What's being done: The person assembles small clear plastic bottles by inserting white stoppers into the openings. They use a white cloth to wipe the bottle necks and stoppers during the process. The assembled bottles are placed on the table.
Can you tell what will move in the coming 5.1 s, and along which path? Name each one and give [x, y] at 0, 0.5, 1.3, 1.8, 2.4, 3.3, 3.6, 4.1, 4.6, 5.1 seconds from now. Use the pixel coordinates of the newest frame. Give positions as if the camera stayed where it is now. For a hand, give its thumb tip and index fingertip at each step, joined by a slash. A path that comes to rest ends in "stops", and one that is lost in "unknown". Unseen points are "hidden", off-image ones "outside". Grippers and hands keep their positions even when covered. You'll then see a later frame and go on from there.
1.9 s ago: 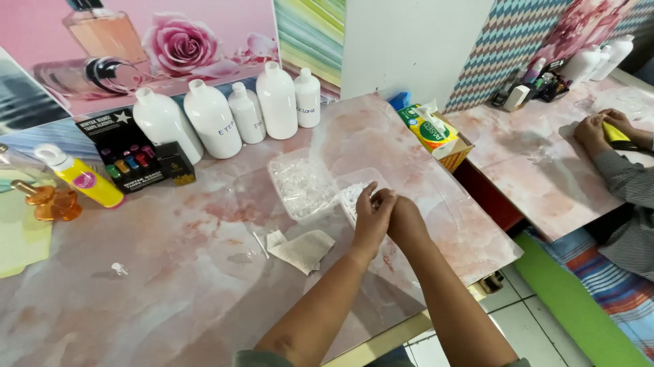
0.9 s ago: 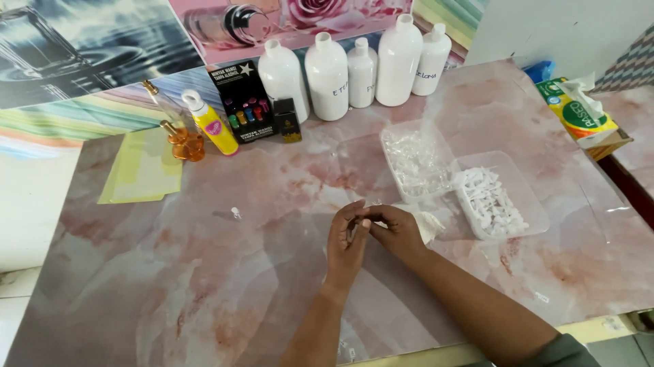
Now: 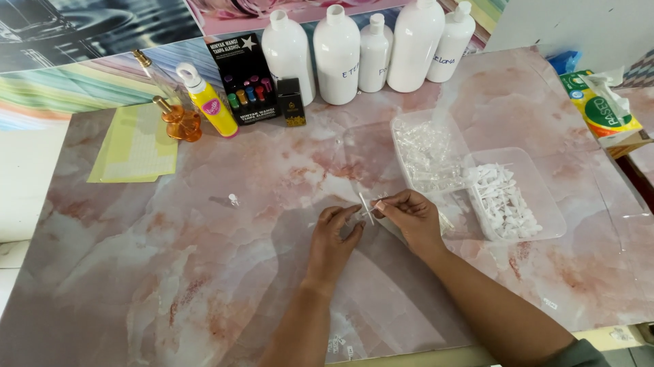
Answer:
small clear plastic vial: [363, 216] [363, 217] [366, 224] [366, 224] [368, 222] [367, 221] [367, 221] [362, 215] [363, 217] [336, 214]
small white stopper: [378, 206] [368, 212] hidden hidden hidden [373, 219] [373, 219] [364, 208] [366, 211] [338, 207]
left hand: [362, 223]/[359, 206] [366, 224]/[360, 205] [368, 228]/[363, 216] [368, 226]/[363, 214] [368, 226]/[362, 213] [369, 226]/[363, 213] [371, 227]/[365, 213] [362, 219]/[359, 212] [362, 218]/[361, 211] [331, 218]/[328, 198]
right hand: [376, 204]/[380, 202] [373, 215]/[371, 207] [385, 221]/[379, 213] [378, 216]/[378, 219] [382, 222]/[380, 218] [379, 222]/[376, 216] [378, 219]/[378, 215] [367, 223]/[365, 206] [364, 223]/[363, 208] [341, 217]/[343, 202]

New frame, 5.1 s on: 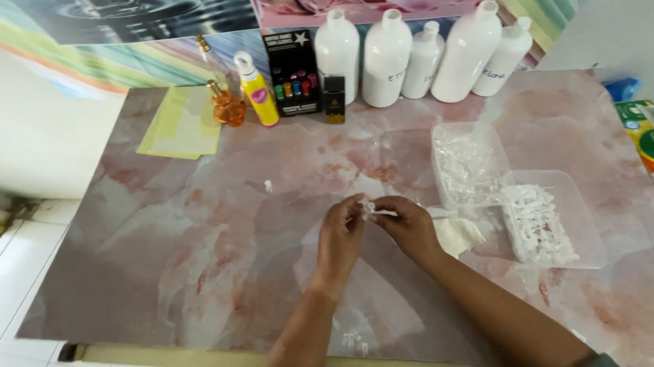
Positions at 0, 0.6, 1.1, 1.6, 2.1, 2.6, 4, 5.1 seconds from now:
small clear plastic vial: [366, 212] [262, 205] [266, 201] stops
small white stopper: [369, 206] [259, 196] [263, 194] stops
left hand: [360, 216]/[360, 196] [260, 212]/[226, 193] [265, 208]/[231, 189] [264, 208]/[229, 189] [268, 208]/[231, 188] [263, 217]/[232, 195] [418, 229]/[410, 210] [449, 181]/[454, 168]
right hand: [370, 216]/[374, 202] [267, 206]/[267, 183] [273, 204]/[272, 179] [274, 204]/[272, 180] [275, 204]/[272, 180] [287, 196]/[282, 176] [411, 232]/[406, 219] [459, 181]/[463, 166]

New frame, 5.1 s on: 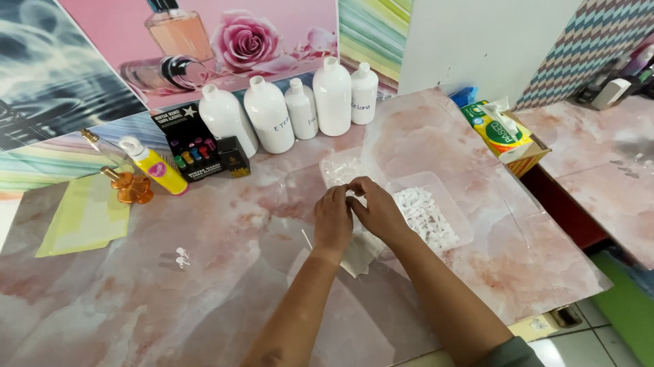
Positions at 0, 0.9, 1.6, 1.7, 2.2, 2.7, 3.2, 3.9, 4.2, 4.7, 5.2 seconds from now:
small clear plastic vial: hidden [291, 246] [290, 246] [291, 245] [303, 249] [303, 252] [293, 249] [289, 253] [294, 255] [302, 254] [299, 253]
left hand: [348, 202]/[348, 190] [294, 248]/[291, 233] [286, 248]/[290, 232] [288, 248]/[288, 230] [305, 254]/[300, 238] [300, 253]/[300, 240] [294, 251]/[293, 239] [297, 253]/[294, 241] [301, 256]/[301, 245] stops
right hand: [350, 201]/[350, 187] [300, 260]/[294, 246] [316, 244]/[308, 236] [315, 248]/[307, 239] [306, 260]/[298, 240] [309, 263]/[304, 234] [316, 250]/[317, 245] [320, 238]/[316, 233] [319, 241]/[315, 239] [308, 248]/[311, 244] [313, 243]/[313, 240]

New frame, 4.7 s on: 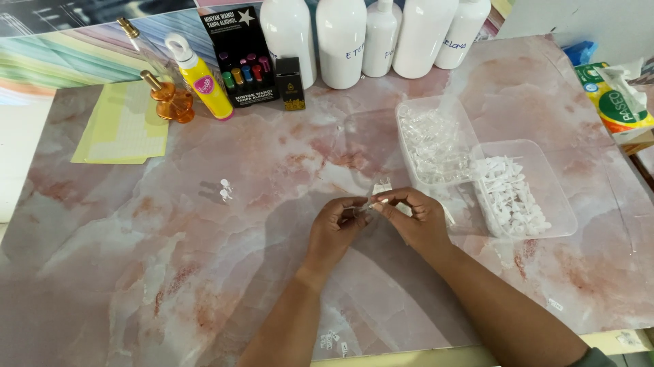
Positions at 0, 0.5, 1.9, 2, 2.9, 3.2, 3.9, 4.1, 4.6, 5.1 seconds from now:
left hand: [369, 215]/[364, 200] [365, 215]/[364, 197] [361, 217]/[364, 201] [363, 216]/[364, 200] [378, 228]/[373, 206] [371, 220]/[368, 203] [373, 217]/[370, 207] [377, 226]/[368, 208] stops
right hand: [375, 204]/[379, 200] [380, 198]/[380, 196] [381, 203]/[382, 205] stops

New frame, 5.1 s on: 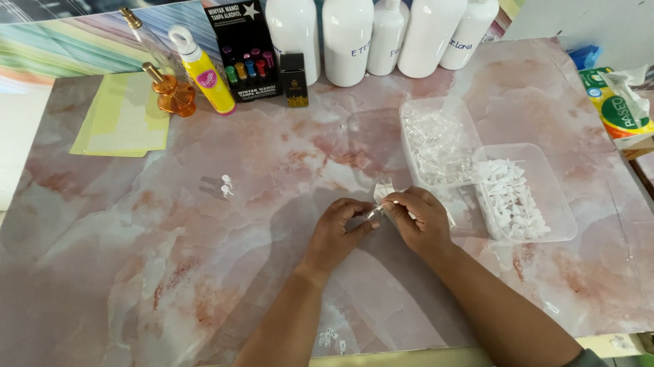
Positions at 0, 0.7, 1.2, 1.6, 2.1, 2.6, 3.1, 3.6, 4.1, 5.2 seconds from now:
small clear plastic vial: [371, 214] [363, 211] [365, 209] [365, 208] [363, 210] [362, 206] [361, 210] [356, 210] [355, 210] [363, 208]
left hand: [378, 221]/[373, 208] [369, 216]/[365, 201] [367, 214]/[366, 199] [373, 218]/[366, 200] [372, 215]/[365, 199] [372, 217]/[366, 196] [368, 215]/[362, 189] [367, 210]/[364, 198] [368, 212]/[365, 195] [366, 214]/[358, 200]

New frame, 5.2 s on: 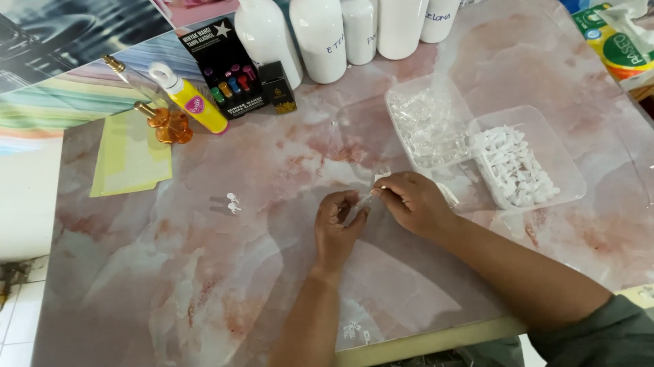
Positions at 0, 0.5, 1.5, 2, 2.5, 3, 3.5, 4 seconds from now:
thin white cotton swab: [373, 193] [378, 202] [380, 199] [382, 200] [386, 198] [387, 197] [393, 200] [390, 204]
left hand: [367, 207]/[356, 194] [370, 211]/[370, 198] [370, 211]/[360, 188] [372, 213]/[369, 200] [375, 212]/[370, 201] [380, 214]/[373, 202] [376, 212]/[376, 197] [373, 210]/[377, 198]
right hand: [377, 187]/[375, 186] [389, 187]/[388, 198] [389, 188]/[388, 196] [391, 190]/[393, 201] [397, 184]/[403, 195] [401, 194]/[394, 187] [404, 190]/[396, 195] [400, 193]/[399, 198]

